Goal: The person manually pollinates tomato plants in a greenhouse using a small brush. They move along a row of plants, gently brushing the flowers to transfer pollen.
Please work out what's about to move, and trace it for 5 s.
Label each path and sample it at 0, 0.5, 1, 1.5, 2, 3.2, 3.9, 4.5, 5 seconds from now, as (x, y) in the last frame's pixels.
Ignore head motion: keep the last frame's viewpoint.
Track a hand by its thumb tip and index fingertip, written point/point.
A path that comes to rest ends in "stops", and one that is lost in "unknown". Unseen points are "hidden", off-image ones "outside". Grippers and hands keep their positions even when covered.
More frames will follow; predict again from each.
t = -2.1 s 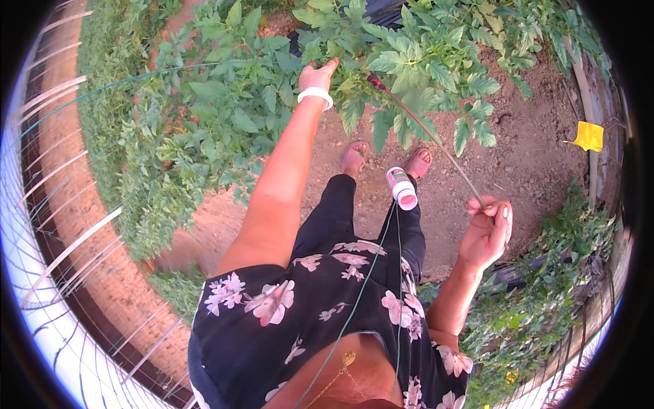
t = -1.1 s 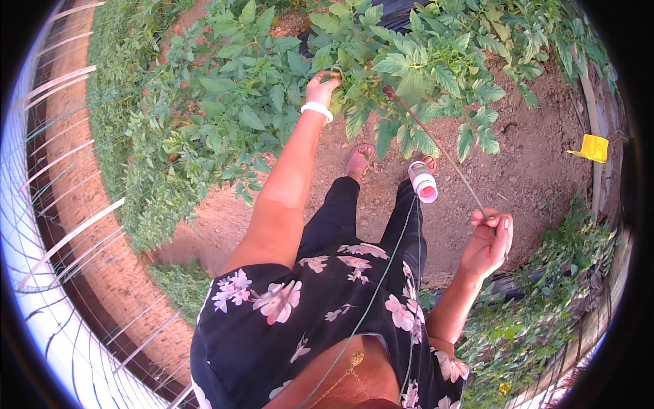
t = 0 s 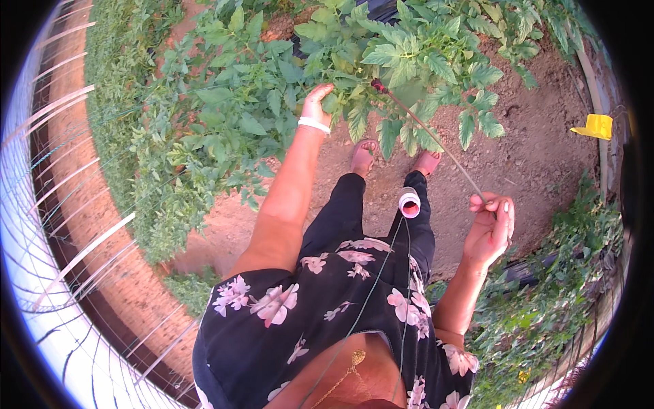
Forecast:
long thin pollination brush with red tip: (433, 137) (422, 136) (384, 116) (383, 116) (386, 121) (385, 119) (403, 131) (478, 210) (476, 343)
small white bottle on a string: (409, 202) (409, 202) (409, 202) (409, 202) (409, 202) (409, 202) (409, 202) (409, 202) (406, 224)
left hand: (327, 88)/(326, 83) (313, 95)/(316, 91) (314, 94)/(317, 91) (314, 95)/(317, 92) (314, 95)/(317, 92) (318, 96)/(320, 94) (294, 97)/(297, 95) (358, 148)/(358, 128) (435, 222)/(418, 228)
right hand: (507, 204)/(492, 207) (495, 192)/(480, 195) (430, 136)/(418, 144) (437, 143)/(424, 149) (443, 153)/(430, 160) (444, 152)/(432, 159) (460, 169)/(444, 173) (522, 270)/(502, 265) outside/(500, 406)

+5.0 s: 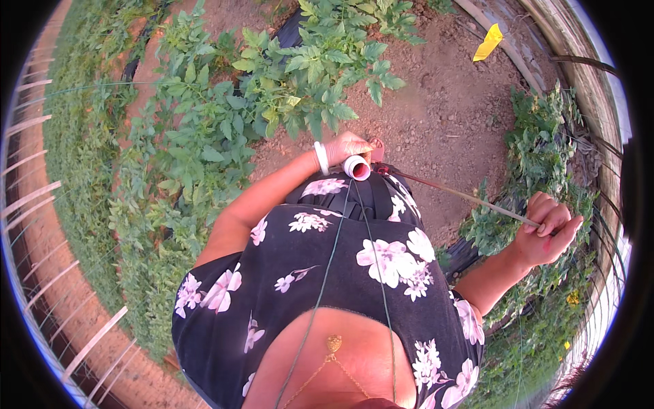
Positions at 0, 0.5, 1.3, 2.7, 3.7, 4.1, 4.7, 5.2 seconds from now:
long thin pollination brush with red tip: (462, 195) (461, 194) (486, 97) (462, 39) (504, 52) (517, 51) (501, 33) (493, 37)
small white bottle on a string: (357, 167) (392, 159) (447, 60) stops
left hand: (374, 147)/(366, 163) (395, 137)/(386, 154) (386, 74)/(391, 74) (319, 87)/(323, 91) (403, 75)/(403, 72) (373, 4)/outside outside (373, 24)/(368, 26)
right hand: (579, 220)/(546, 232) (480, 209)/(486, 206) (544, 85)/(531, 118) (482, 19)/(489, 45) (531, 39)/(530, 66) (549, 39)/(546, 66) (535, 19)/(533, 43) (532, 15)/(532, 43)

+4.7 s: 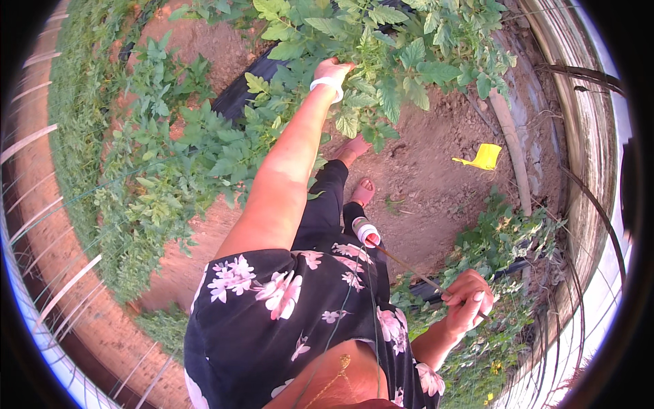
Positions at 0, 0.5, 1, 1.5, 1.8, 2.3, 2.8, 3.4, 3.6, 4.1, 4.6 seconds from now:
long thin pollination brush with red tip: (419, 275) (409, 268) (414, 281) (473, 254) (398, 119) (375, 89) (373, 79) (362, 77) (355, 72) (343, 77) (338, 70)
left hand: (352, 64)/(341, 62) (351, 92)/(347, 92) (378, 86)/(375, 75) (388, 95)/(386, 89) (392, 103)/(390, 93) (392, 106)/(388, 92) (391, 106)/(388, 89) (325, 71)/(326, 65) (331, 59)/(327, 44) (332, 85)/(313, 63) (331, 80)/(315, 60)
right hand: (480, 290)/(454, 299) (481, 286)/(455, 297) (484, 300)/(459, 308) (567, 323)/(534, 336) (510, 172)/(478, 179) (412, 85)/(403, 96) (403, 75)/(397, 86) (389, 83)/(384, 94) (382, 84)/(379, 93) (375, 96)/(371, 101) (367, 85)/(364, 91)

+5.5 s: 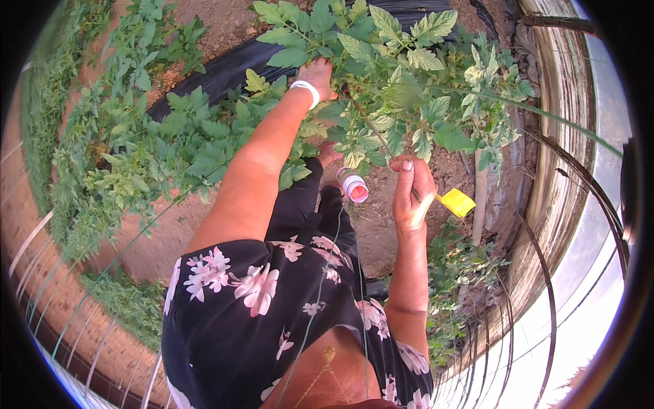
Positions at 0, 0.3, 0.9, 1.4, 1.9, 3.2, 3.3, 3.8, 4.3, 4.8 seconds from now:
long thin pollination brush with red tip: (377, 134) (401, 164) (441, 250) (438, 268) (471, 253) (494, 212) (494, 210) (497, 175) (491, 158) (489, 147)
left hand: (335, 95)/(328, 64) (334, 93)/(323, 59) (335, 155)/(329, 150) (446, 136)/(451, 127) (467, 111)/(460, 88) (423, 81)/(418, 81) (420, 82)/(415, 84) (406, 94)/(406, 98) (429, 110)/(424, 112) (424, 116)/(427, 113)
right hand: (409, 162)/(400, 166) (450, 216)/(430, 214) (458, 299)/(446, 297) (442, 316)/(433, 311) (468, 325)/(458, 316) (497, 285)/(487, 277) (497, 278)/(487, 270) (502, 213)/(490, 209) (489, 172)/(487, 177) (485, 167)/(484, 174)

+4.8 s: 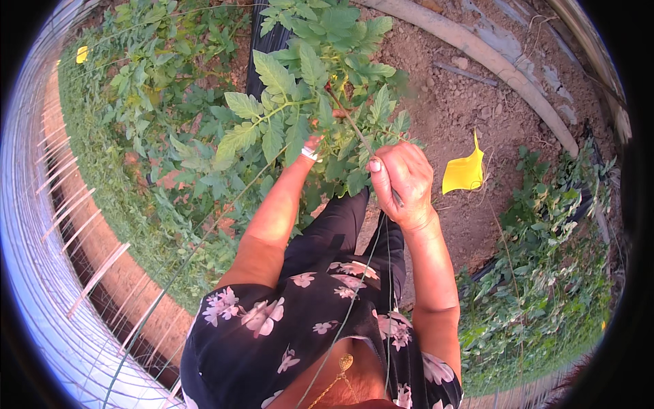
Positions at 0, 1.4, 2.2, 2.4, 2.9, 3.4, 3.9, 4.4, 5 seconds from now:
long thin pollination brush with red tip: (356, 129) (367, 120) (389, 155) (416, 234) (433, 321) (442, 346) (505, 338) (537, 303) (541, 281)
left hand: (332, 132)/(343, 117) (330, 116)/(341, 114) (346, 125)/(346, 107) (340, 123)/(338, 104) (391, 249)/(407, 243) (405, 310)/(404, 304) (529, 263)/(535, 260) (545, 236)/(544, 226) (524, 239)/(521, 218)
right hand: (374, 159)/(383, 166) (383, 139)/(388, 147) (430, 193)/(418, 195) (447, 295)/(431, 284) (427, 346)/(424, 340) (425, 362)/(424, 357) (479, 362)/(480, 356) (521, 331)/(520, 324) (535, 298)/(531, 293)

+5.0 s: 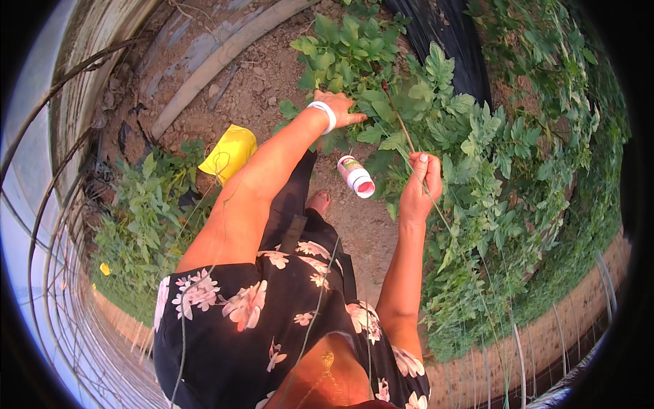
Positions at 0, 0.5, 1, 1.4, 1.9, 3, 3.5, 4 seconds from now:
long thin pollination brush with red tip: (406, 133) (395, 115) (389, 113) (390, 114) (396, 111) (417, 150) (413, 233) (422, 281)
left hand: (365, 117)/(350, 104) (364, 125)/(354, 109) (361, 126)/(354, 109) (361, 126)/(353, 108) (365, 117)/(353, 102) (363, 105)/(363, 87) (350, 160)/(358, 153) (434, 158)/(426, 128)
right hand: (424, 158)/(415, 159) (412, 134)/(406, 138) (405, 127)/(401, 134) (406, 129)/(402, 136) (413, 128)/(407, 134) (435, 179)/(425, 174) (424, 288)/(416, 279) (417, 336)/(410, 326)

